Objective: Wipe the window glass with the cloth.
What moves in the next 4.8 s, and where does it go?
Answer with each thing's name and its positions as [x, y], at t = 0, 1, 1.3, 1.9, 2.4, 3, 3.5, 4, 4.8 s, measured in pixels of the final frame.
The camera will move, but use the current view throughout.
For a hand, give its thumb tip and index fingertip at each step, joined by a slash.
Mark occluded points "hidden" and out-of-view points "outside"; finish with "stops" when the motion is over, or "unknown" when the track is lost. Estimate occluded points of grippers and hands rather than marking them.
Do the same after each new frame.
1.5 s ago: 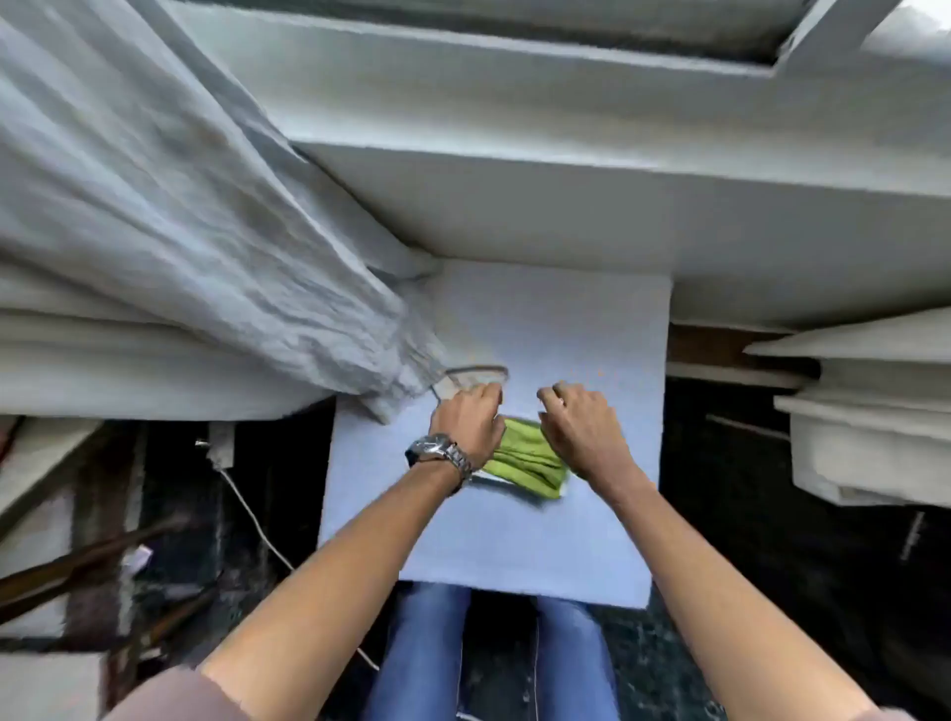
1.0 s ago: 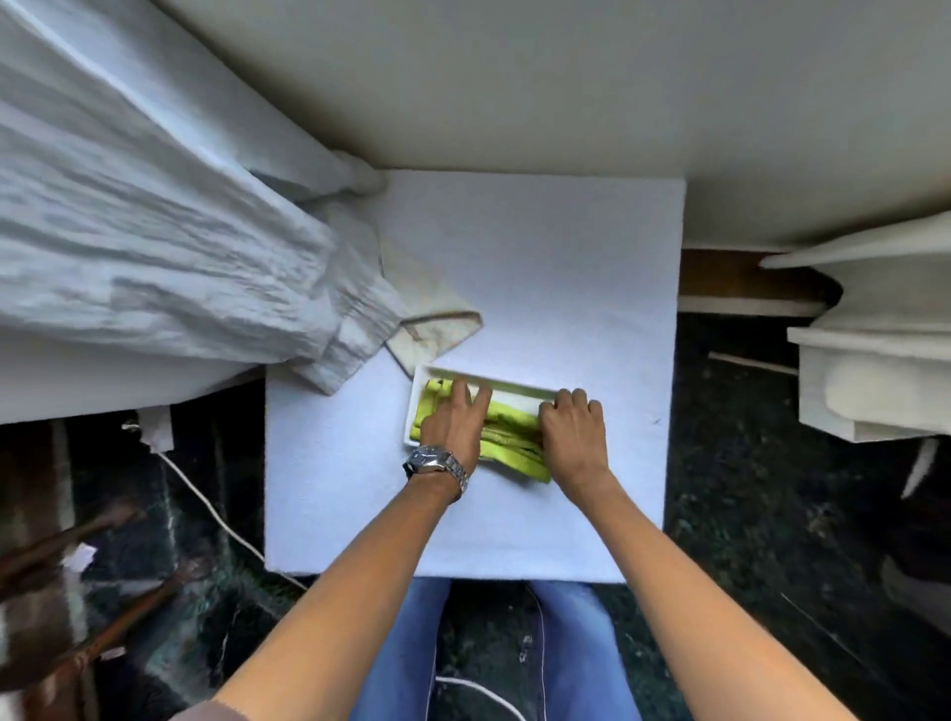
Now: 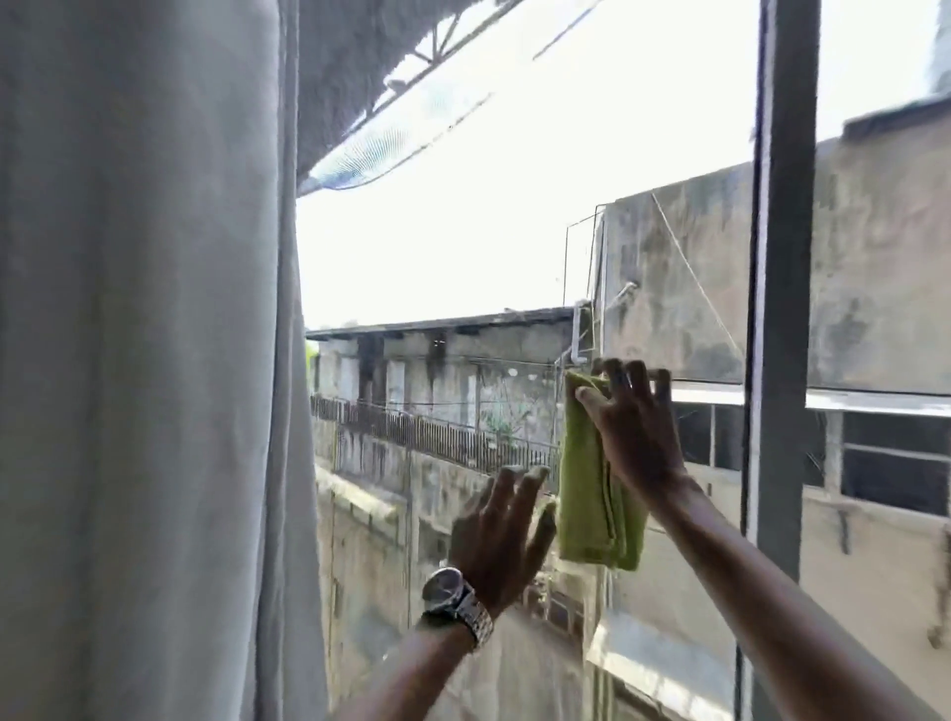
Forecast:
folded green cloth: [602, 473] [541, 325] [510, 373] [536, 439] [502, 354] [501, 531] [512, 298] [589, 525] [570, 293]
left hand: [549, 499]/[541, 468] [415, 386]/[405, 344] [409, 389]/[402, 346] [408, 390]/[402, 347] [407, 389]/[402, 348] [406, 387]/[402, 347] [398, 384]/[395, 346] [404, 387]/[395, 349] [428, 407]/[417, 365]
right hand: [590, 416]/[589, 395] [513, 305]/[515, 255] [483, 365]/[474, 319] [520, 463]/[473, 440] [475, 336]/[474, 291] [480, 559]/[438, 519] [484, 291]/[477, 241] [567, 525]/[558, 461] [529, 266]/[553, 217]

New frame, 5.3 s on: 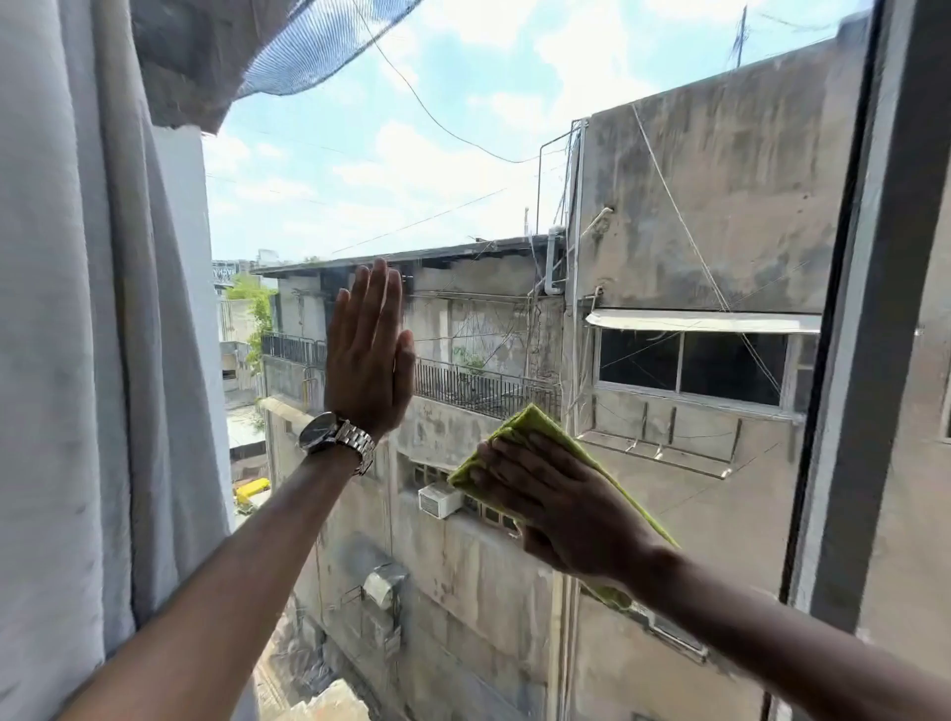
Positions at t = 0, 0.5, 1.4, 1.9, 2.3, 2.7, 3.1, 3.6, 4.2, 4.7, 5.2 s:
folded green cloth: [562, 502] [640, 146] [632, 444] [611, 228] [595, 423] [725, 374] [592, 389] [590, 441] [700, 397] [574, 387] [691, 441]
right hand: [526, 532]/[479, 478] [581, 151]/[578, 63] [584, 523]/[537, 438] [539, 210]/[561, 131] [532, 432]/[507, 382] [662, 364]/[652, 300] [520, 387]/[536, 312] [530, 468]/[501, 409] [621, 401]/[597, 351] [516, 393]/[509, 326] [629, 422]/[649, 356]

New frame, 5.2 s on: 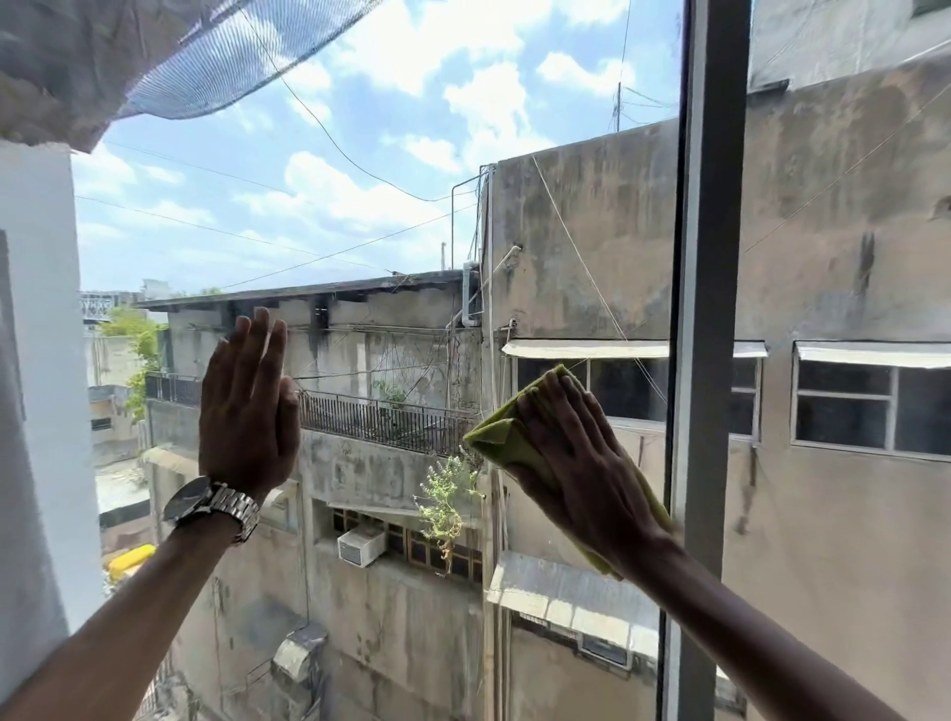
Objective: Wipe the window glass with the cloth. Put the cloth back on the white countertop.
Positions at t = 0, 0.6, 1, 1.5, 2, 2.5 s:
folded green cloth: [572, 468] [391, 420] [373, 394] [413, 620] outside hidden
left hand: [284, 379]/[271, 323] [268, 377]/[244, 321] [338, 407]/[265, 330] [426, 668]/[381, 629] outside unknown
right hand: [519, 454]/[532, 392] [340, 410]/[351, 350] [349, 355]/[358, 296] [390, 591]/[410, 551] outside outside

